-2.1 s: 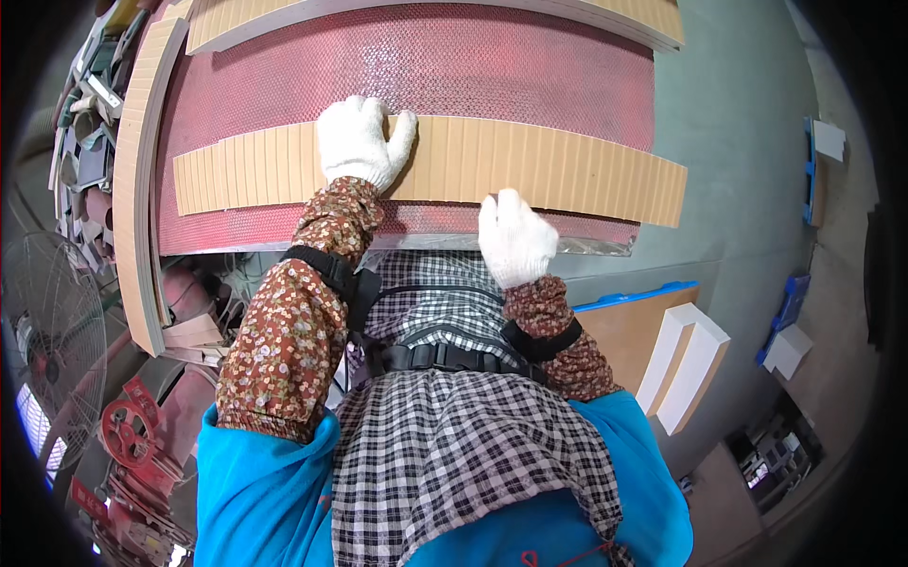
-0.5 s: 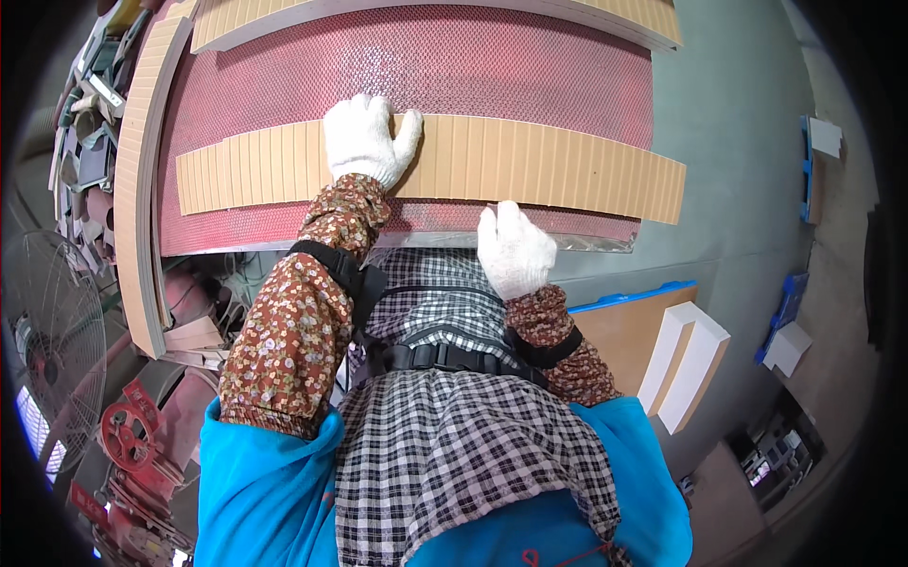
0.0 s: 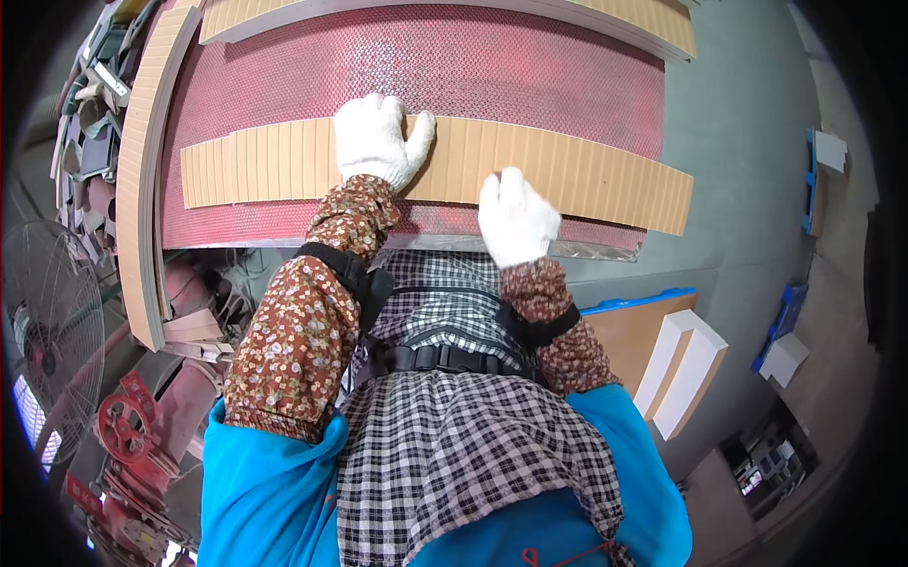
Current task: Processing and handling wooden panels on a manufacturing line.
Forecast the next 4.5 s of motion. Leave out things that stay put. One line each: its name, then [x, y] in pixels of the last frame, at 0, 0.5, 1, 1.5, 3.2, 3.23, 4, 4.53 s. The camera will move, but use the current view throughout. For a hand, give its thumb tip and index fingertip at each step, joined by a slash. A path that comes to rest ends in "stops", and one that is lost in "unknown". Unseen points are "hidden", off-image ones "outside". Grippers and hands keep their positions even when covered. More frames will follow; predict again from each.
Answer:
grooved wooden panel: [457, 160] [457, 160] [458, 159] [460, 161] [467, 141] stops
small piece of sandpaper: [497, 174] [497, 172] [501, 118] [503, 212] [600, 165] stops
left hand: [426, 116]/[398, 117] [428, 116]/[399, 116] [427, 116]/[398, 116] [420, 116]/[393, 117] [391, 104]/[368, 101] stops
right hand: [490, 177]/[502, 183] [491, 173]/[506, 182] [495, 123]/[510, 134] [497, 220]/[505, 227] [593, 167]/[595, 171] stops

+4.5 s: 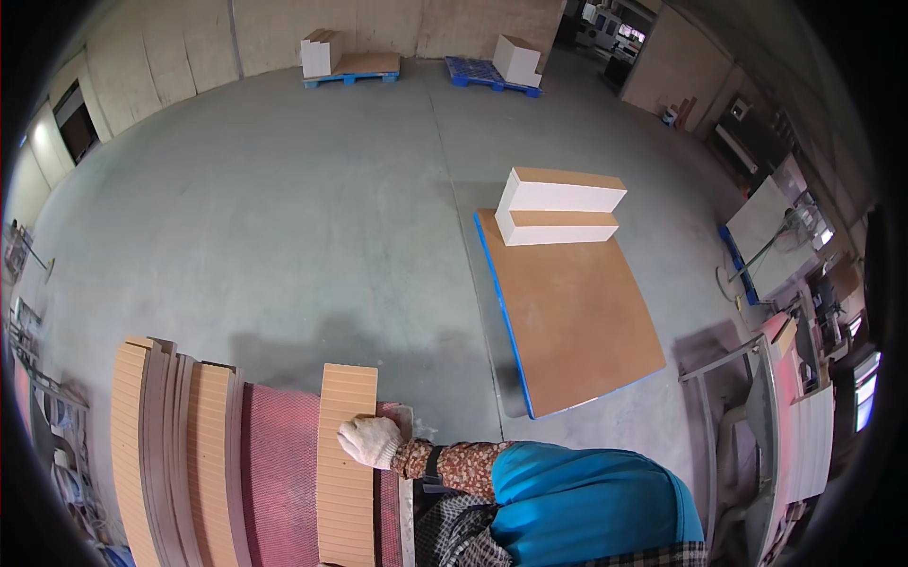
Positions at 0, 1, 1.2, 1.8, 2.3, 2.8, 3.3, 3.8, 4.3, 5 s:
grooved wooden panel: [346, 519] [344, 519] [343, 518] [344, 519] [345, 519] [345, 518] [349, 513] [369, 512] [369, 526] [358, 525]
left hand: [318, 566]/outside [318, 564]/outside [319, 564]/outside [317, 564]/outside [317, 564]/outside [319, 565]/outside [322, 563]/outside outside [343, 565]/outside [336, 557]/[332, 566]
right hand: [345, 443]/[348, 435] [345, 444]/[346, 434] [346, 444]/[347, 434] [345, 444]/[347, 434] [346, 443]/[349, 434] [342, 440]/[347, 433] [400, 400]/[408, 396] [499, 495]/[511, 499] [444, 475]/[454, 475] [390, 443]/[393, 434]

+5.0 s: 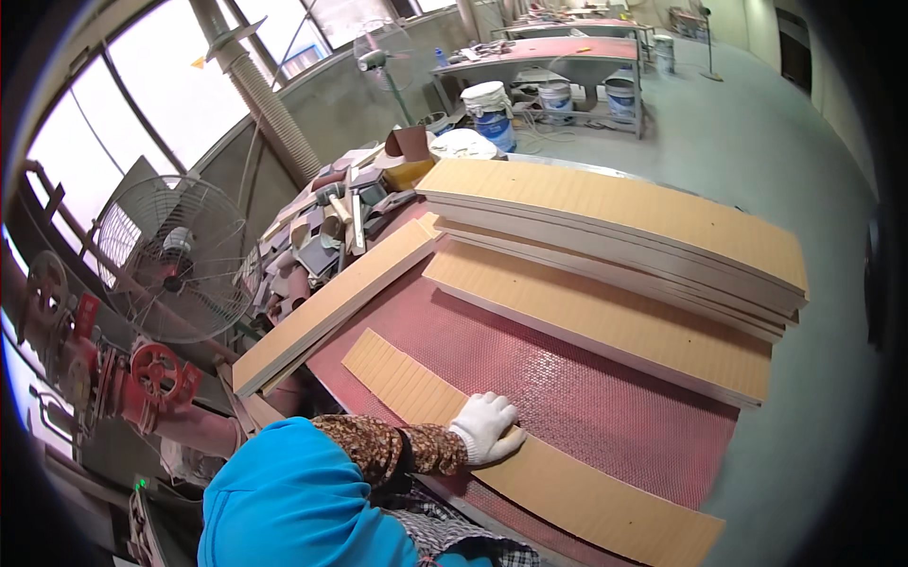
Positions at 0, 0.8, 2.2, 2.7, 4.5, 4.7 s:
grooved wooden panel: [546, 479] [521, 471] [520, 465] [517, 462] [284, 316] [284, 316]
small piece of sandpaper: hidden hidden [667, 501] [678, 500] [352, 298] [354, 297]
large metal cage fan: [173, 262] [173, 262] [173, 262] [173, 262] [170, 337] [168, 340]
left hand: [519, 433]/[509, 420] [494, 484]/[530, 423] [501, 474]/[533, 427] [508, 475]/[537, 428] [254, 342]/[253, 342] [253, 342]/[252, 341]
right hand: [597, 522]/[602, 523] outside [659, 501]/[663, 498] [669, 498]/[682, 492] [351, 298]/[352, 297] [353, 298]/[353, 296]

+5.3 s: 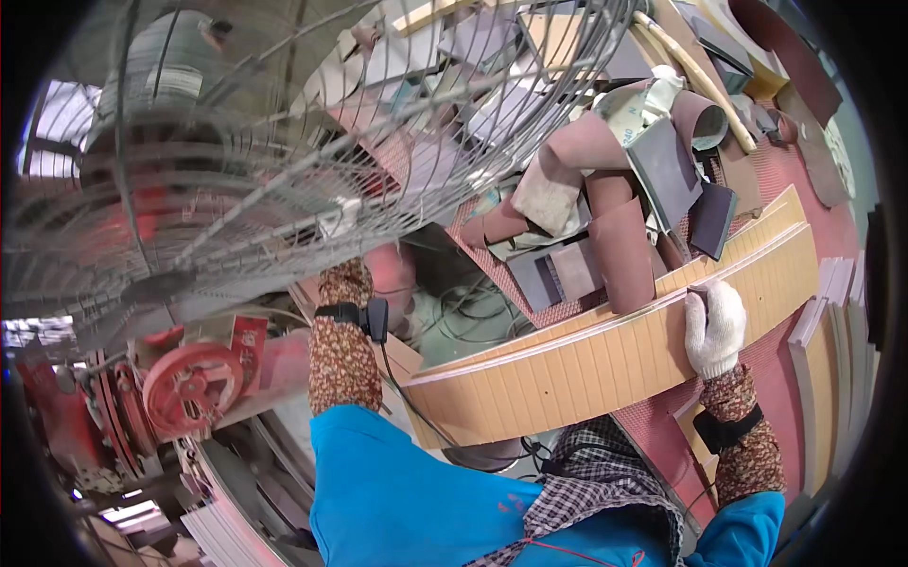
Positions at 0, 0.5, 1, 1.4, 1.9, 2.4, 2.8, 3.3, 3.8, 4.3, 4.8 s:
grooved wooden panel: [702, 447] [702, 447] [702, 447] [702, 447] [710, 479] [739, 501] [738, 499] [732, 477] [735, 492] [732, 487] [727, 487]
small piece of sandpaper: [698, 291] [718, 358] [728, 434] [757, 520] [753, 527] [758, 515] [762, 506] [760, 521] [740, 529] [724, 529] [724, 530]
large metal cage fan: [177, 269] [163, 263] [205, 255] [205, 255] [205, 255] [205, 255] [205, 255] [205, 255] [205, 255] hidden hidden
left hand: [356, 245]/[350, 234] [358, 248]/[357, 236] [456, 344]/[437, 296] [703, 518]/[749, 484] [704, 502]/[751, 474] [716, 503]/[755, 477] [713, 500]/[755, 471] [712, 495]/[757, 468] [713, 501]/[757, 473] stops
right hand: [694, 294]/[696, 291] [679, 298]/[685, 296] [722, 450]/[725, 440] [756, 517]/[754, 516] [753, 525]/[750, 522] [763, 511]/[765, 505] [767, 507]/[767, 501] [761, 521]/[763, 515] [740, 531]/[738, 527] [722, 529]/[718, 534] [722, 530]/[719, 535]

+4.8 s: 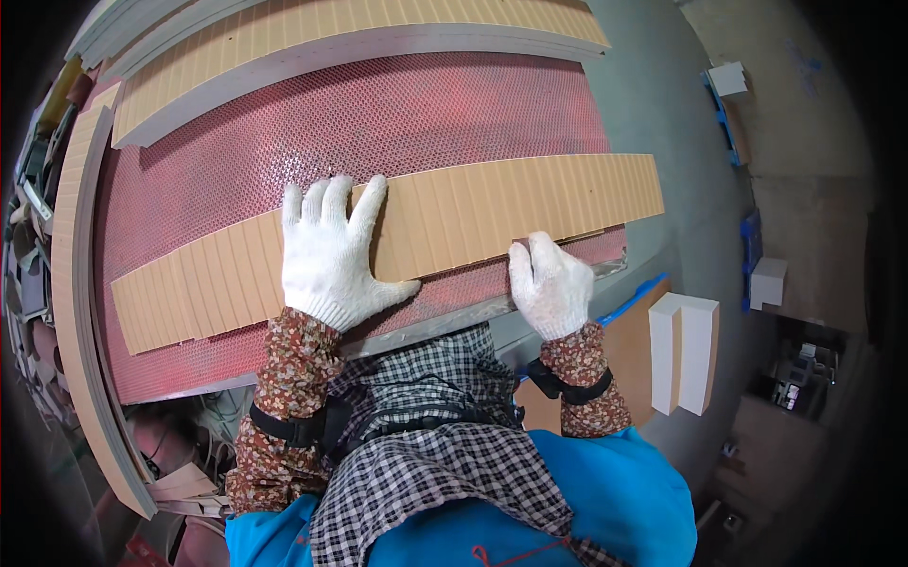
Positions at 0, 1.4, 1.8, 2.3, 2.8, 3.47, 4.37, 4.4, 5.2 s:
small piece of sandpaper: [521, 242] [499, 169] [503, 173] [513, 269] [507, 243] [508, 241] [516, 272] [514, 271] [539, 237]
right hand: [515, 248]/[528, 254] [499, 176]/[512, 186] [501, 179]/[515, 188] [509, 267]/[523, 274] [501, 244]/[515, 251] [500, 238]/[514, 245] [511, 279]/[523, 284] [509, 279]/[521, 281] [535, 243]/[544, 244]

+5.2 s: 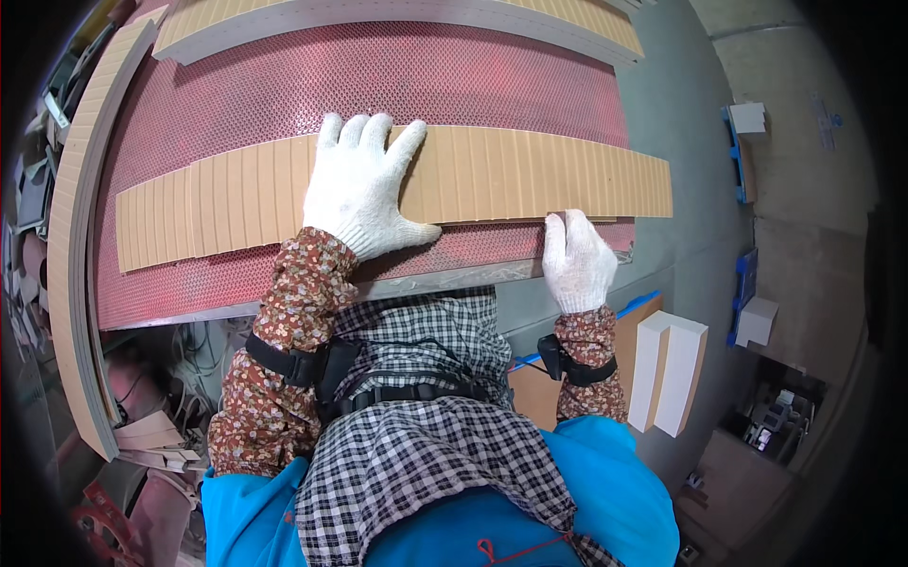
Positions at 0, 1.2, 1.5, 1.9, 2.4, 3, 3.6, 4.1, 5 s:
grooved wooden panel: [440, 174] [441, 176] [451, 175] [461, 174] [443, 174] [435, 176] stops
small piece of sandpaper: [558, 215] [552, 181] [541, 123] [542, 247] [523, 225] [514, 154] [518, 220] [510, 142] [504, 188]
right hand: [553, 219]/[560, 223] [547, 180]/[555, 187] [538, 129]/[548, 139] [536, 249]/[545, 255] [518, 230]/[530, 237] [505, 157]/[515, 163] [512, 219]/[521, 224] [506, 148]/[517, 153] [497, 191]/[507, 195]

